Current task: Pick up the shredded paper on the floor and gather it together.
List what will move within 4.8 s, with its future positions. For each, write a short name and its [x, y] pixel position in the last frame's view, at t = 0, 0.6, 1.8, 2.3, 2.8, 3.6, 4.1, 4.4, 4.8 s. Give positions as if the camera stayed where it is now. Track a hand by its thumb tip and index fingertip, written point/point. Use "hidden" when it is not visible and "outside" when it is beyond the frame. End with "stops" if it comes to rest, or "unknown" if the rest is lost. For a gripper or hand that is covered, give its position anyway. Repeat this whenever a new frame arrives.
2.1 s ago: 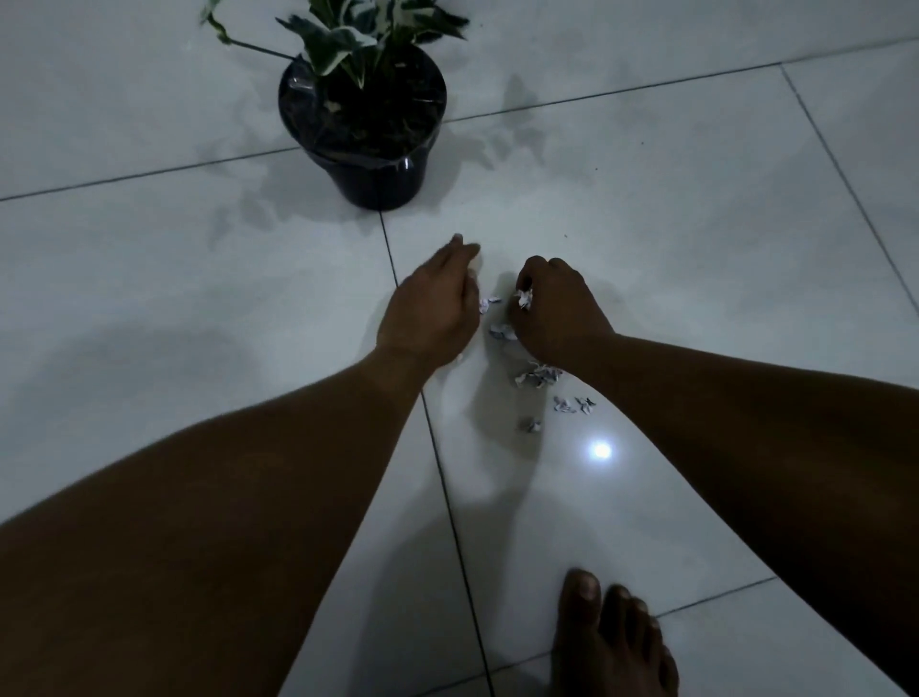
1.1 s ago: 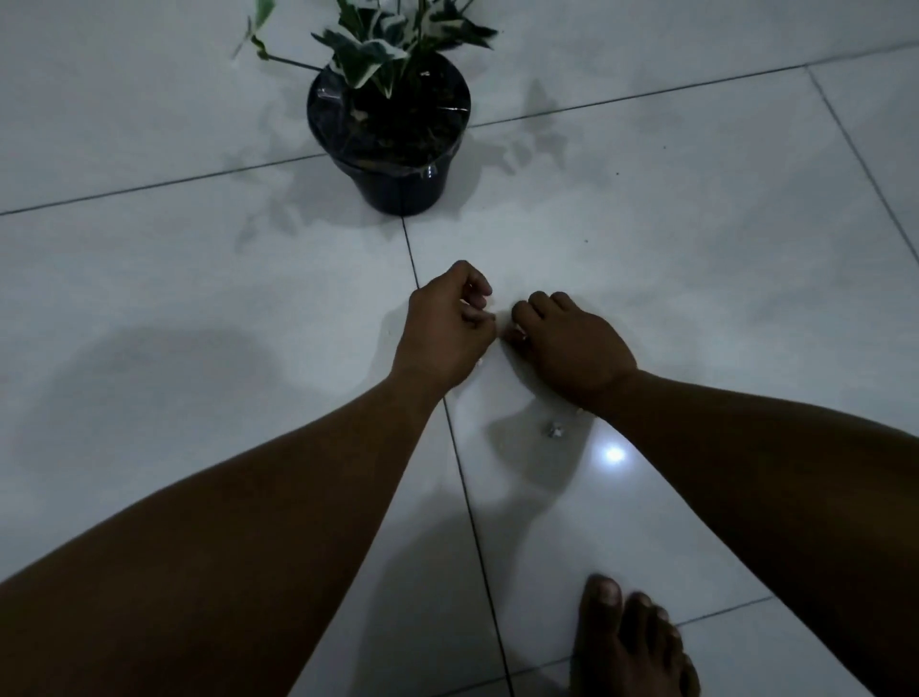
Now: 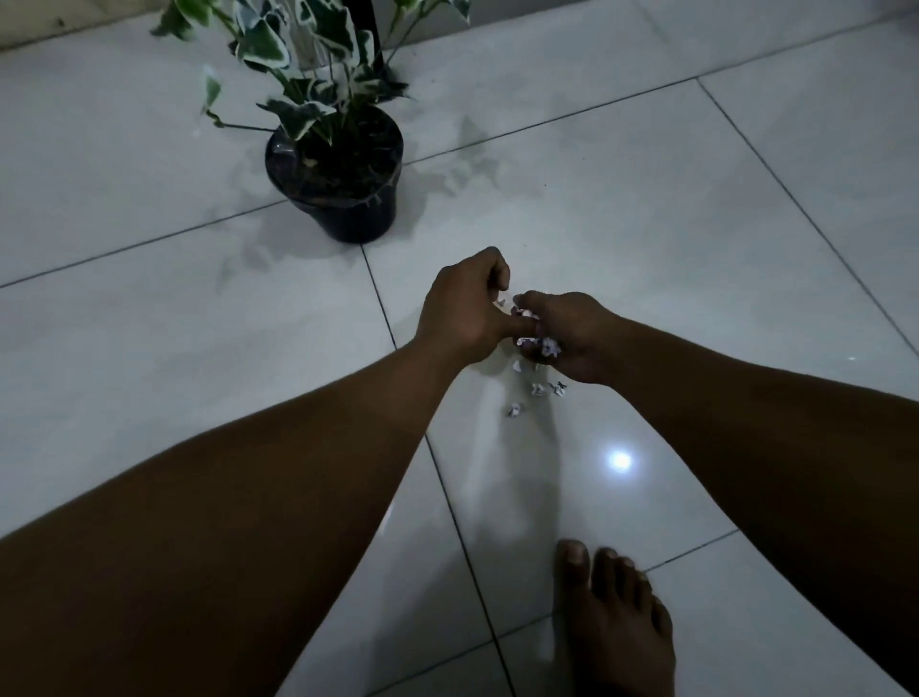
shredded white paper scraps: [534, 333] [587, 321] [579, 366] [568, 360] [556, 340] [532, 340] [517, 340] [541, 338] [600, 345]
left hand: [535, 326]/[502, 300] [522, 442]/[518, 368] [563, 350]/[565, 345] [567, 333]/[555, 322] [473, 320]/[488, 314] [441, 337]/[445, 330] [495, 333]/[477, 307] [517, 322]/[514, 294] [505, 329]/[509, 311]
right hand: [514, 306]/[515, 314] [579, 316]/[586, 340] [573, 341]/[569, 355] [552, 313]/[546, 324] [546, 304]/[552, 317] [505, 312]/[498, 306] [506, 320]/[491, 325] [526, 283]/[526, 313] [592, 267]/[592, 306]

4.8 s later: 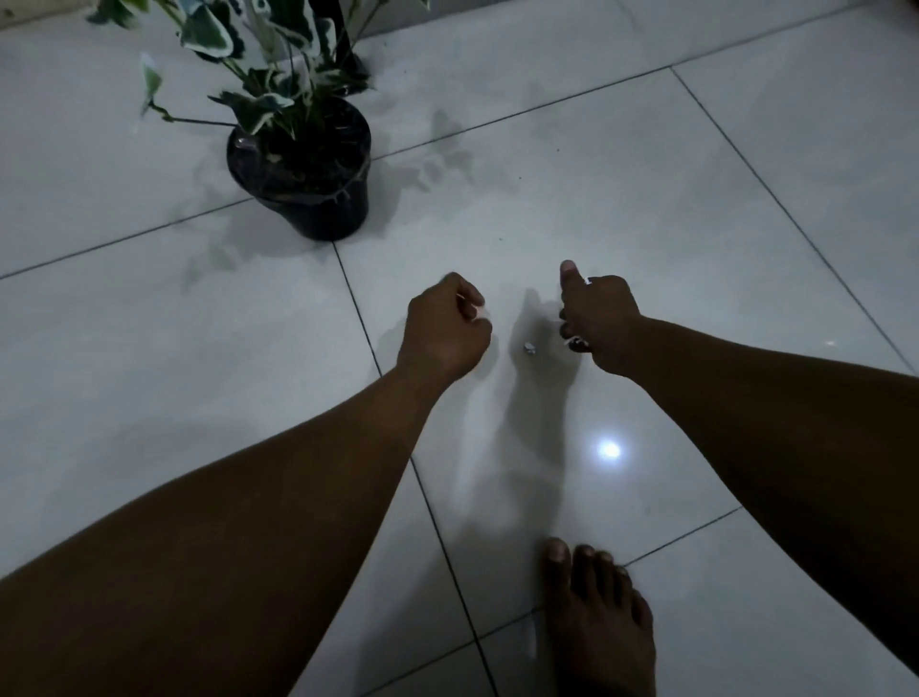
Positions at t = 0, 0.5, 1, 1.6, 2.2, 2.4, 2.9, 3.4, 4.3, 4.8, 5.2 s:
shredded white paper scraps: [576, 339] [557, 348] [535, 358] [523, 334] [494, 338] [488, 343] [515, 302] [496, 332] [518, 342] [526, 347] [510, 334]
left hand: [478, 325]/[481, 307] [519, 348]/[524, 357] [511, 335]/[514, 325] [432, 337]/[419, 315] [439, 320]/[437, 321] [441, 320]/[435, 303] [443, 313]/[444, 319] [478, 299]/[477, 301] [469, 332]/[457, 324] [470, 319]/[464, 327] [491, 300]/[492, 304]
right hand: [566, 261]/[566, 300] [561, 276]/[546, 313] [513, 281]/[508, 326] [507, 262]/[513, 302] [481, 325]/[496, 320] [486, 328]/[496, 323] [503, 305]/[502, 317] [480, 286]/[489, 310] [504, 278]/[500, 310] [516, 280]/[515, 316] [500, 280]/[495, 305]

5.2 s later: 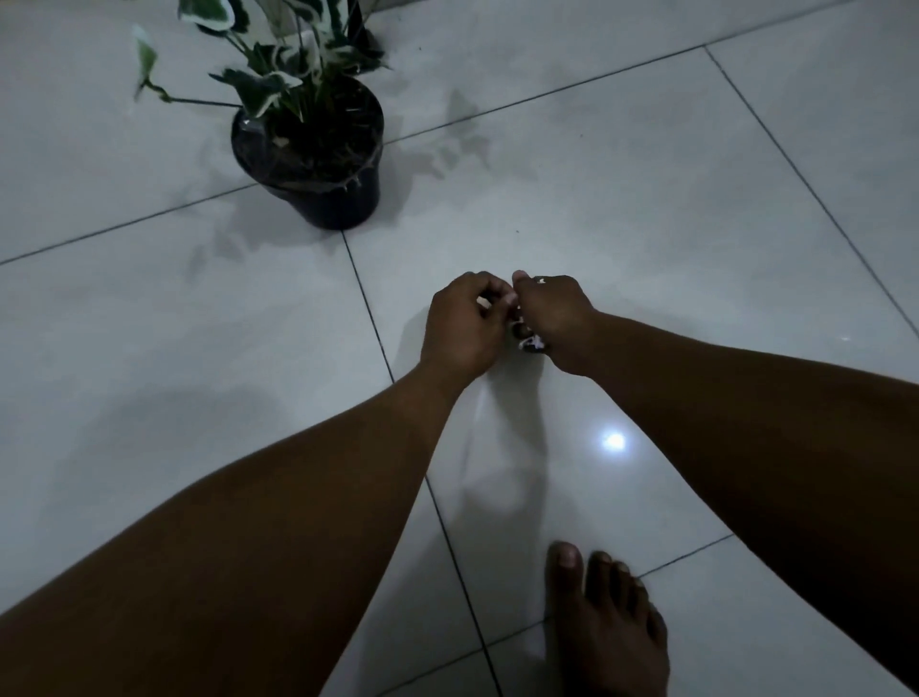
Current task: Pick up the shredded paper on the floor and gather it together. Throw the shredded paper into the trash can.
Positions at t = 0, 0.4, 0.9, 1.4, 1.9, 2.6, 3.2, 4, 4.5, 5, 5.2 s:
shredded white paper scraps: [527, 333] [515, 319] [516, 327] [524, 327] [608, 52] hidden hidden hidden outside outside outside
left hand: [507, 297]/[509, 302] [496, 290]/[494, 282] [482, 293]/[478, 291] [412, 290]/[427, 290] outside/[379, 35] unknown
right hand: [518, 276]/[512, 302] [500, 270]/[496, 293] [482, 283]/[491, 293] [506, 268]/[517, 282] outside unknown

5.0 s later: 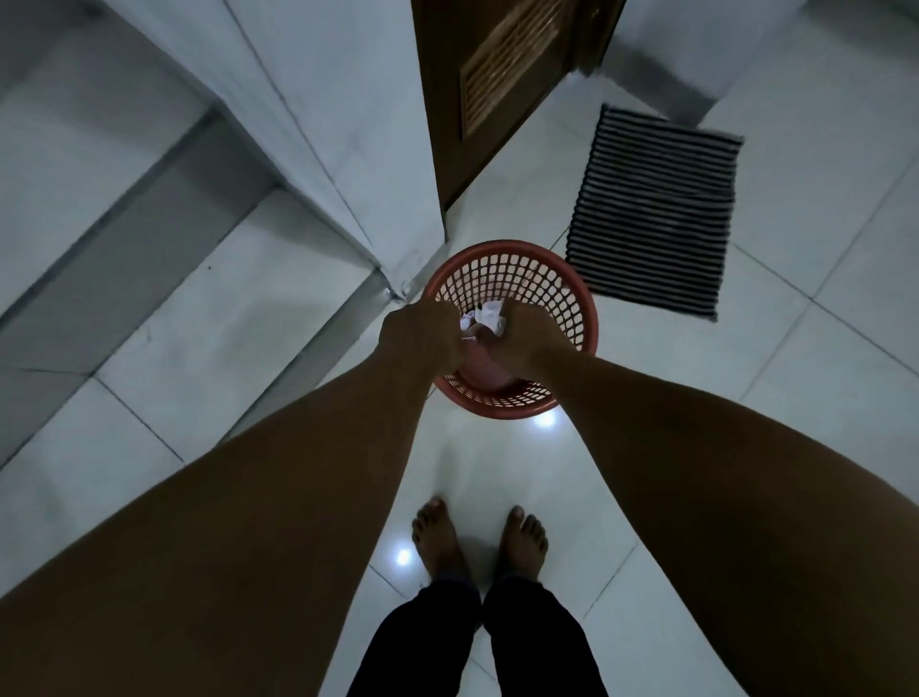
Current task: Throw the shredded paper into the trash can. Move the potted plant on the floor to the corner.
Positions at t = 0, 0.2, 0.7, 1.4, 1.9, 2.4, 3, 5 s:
shredded white paper scraps: [474, 333] [484, 358] [475, 366] [475, 366] [475, 366] hidden hidden hidden
left hand: [462, 337]/[449, 323] [418, 389]/[419, 371] [426, 432]/[423, 405] [468, 296]/[414, 285] unknown
right hand: [471, 323]/[486, 327] [471, 318]/[488, 338] [505, 334]/[505, 311] [488, 276]/[530, 280] unknown

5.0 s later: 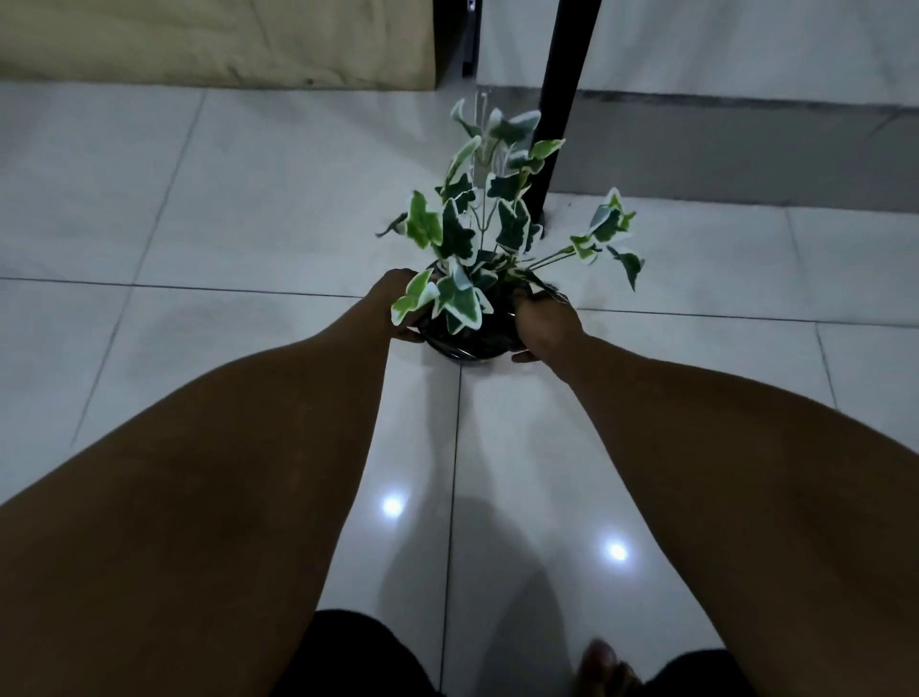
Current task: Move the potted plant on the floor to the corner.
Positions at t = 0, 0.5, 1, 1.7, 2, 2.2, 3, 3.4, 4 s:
ivy plant in black pot: [478, 266] outside hidden hidden hidden hidden hidden hidden hidden
right hand: [517, 290]/[515, 309] outside/[671, 47] unknown

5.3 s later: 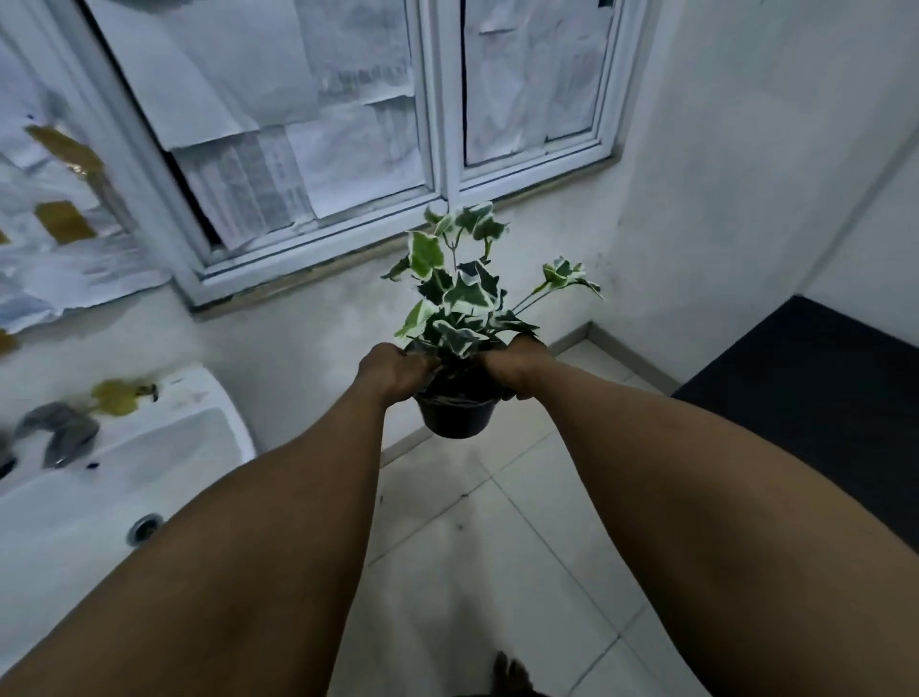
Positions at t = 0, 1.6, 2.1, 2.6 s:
ivy plant in black pot: [459, 329] [635, 246] [617, 329] [606, 383]
left hand: [442, 359]/[423, 378] [620, 237]/[613, 253] unknown
right hand: [471, 356]/[487, 373] [625, 252]/[627, 258] unknown

